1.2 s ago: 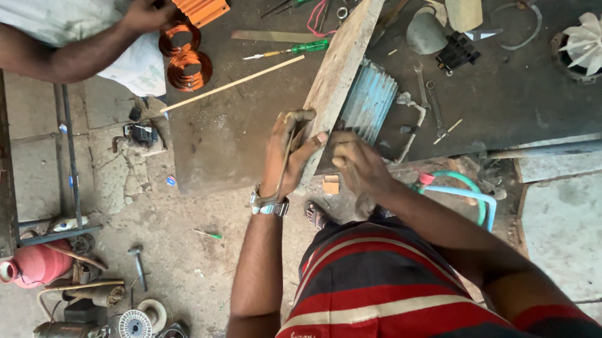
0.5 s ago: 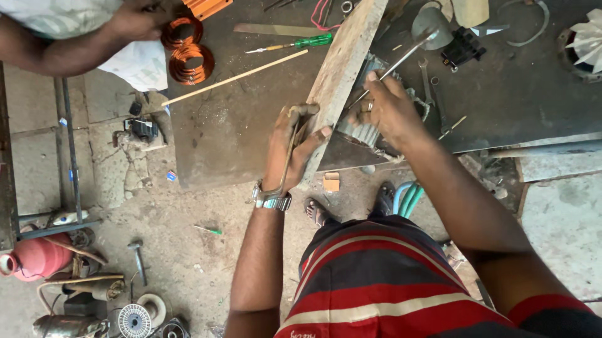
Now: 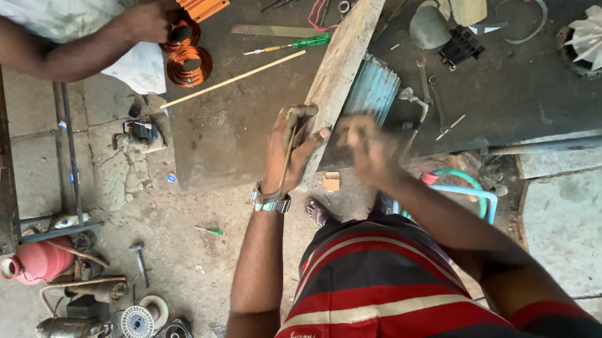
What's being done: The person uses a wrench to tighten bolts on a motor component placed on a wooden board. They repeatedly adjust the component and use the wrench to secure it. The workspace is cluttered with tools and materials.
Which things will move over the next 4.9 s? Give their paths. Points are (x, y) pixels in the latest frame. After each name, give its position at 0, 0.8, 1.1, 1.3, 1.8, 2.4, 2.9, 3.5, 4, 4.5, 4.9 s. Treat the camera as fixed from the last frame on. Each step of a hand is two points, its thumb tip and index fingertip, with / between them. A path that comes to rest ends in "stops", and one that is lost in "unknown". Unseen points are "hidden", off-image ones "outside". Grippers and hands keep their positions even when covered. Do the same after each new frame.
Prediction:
wooden board: (339, 73) (337, 77) (336, 73) (335, 78) (339, 76) (338, 77) (337, 75) (337, 75) (339, 73) (339, 72) (342, 61)
offset ring spanner: (286, 160) (285, 161) (280, 162) (280, 163) (286, 163) (288, 163) (288, 163) (287, 163) (287, 161) (288, 163) (307, 170)
steel open-ended wrench: (372, 155) (389, 70) (363, 168) (403, 131) (389, 68) (365, 178) (353, 187) (390, 68) (371, 177) (378, 178) (365, 117)
left hand: (326, 133)/(313, 111) (326, 134)/(312, 114) (322, 134)/(311, 113) (323, 135)/(311, 114) (326, 135)/(313, 113) (328, 134)/(314, 112) (328, 133)/(313, 114) (327, 133)/(314, 113) (326, 133)/(313, 113) (327, 134)/(313, 113) (334, 164)/(316, 109)
right hand: (349, 130)/(346, 127) (371, 73)/(361, 85) (347, 138)/(345, 132) (374, 129)/(367, 130) (376, 73)/(365, 89) (349, 174)/(345, 160) (336, 185)/(343, 178) (377, 69)/(369, 75) (348, 166)/(351, 163) (355, 174)/(346, 161) (352, 127)/(355, 113)

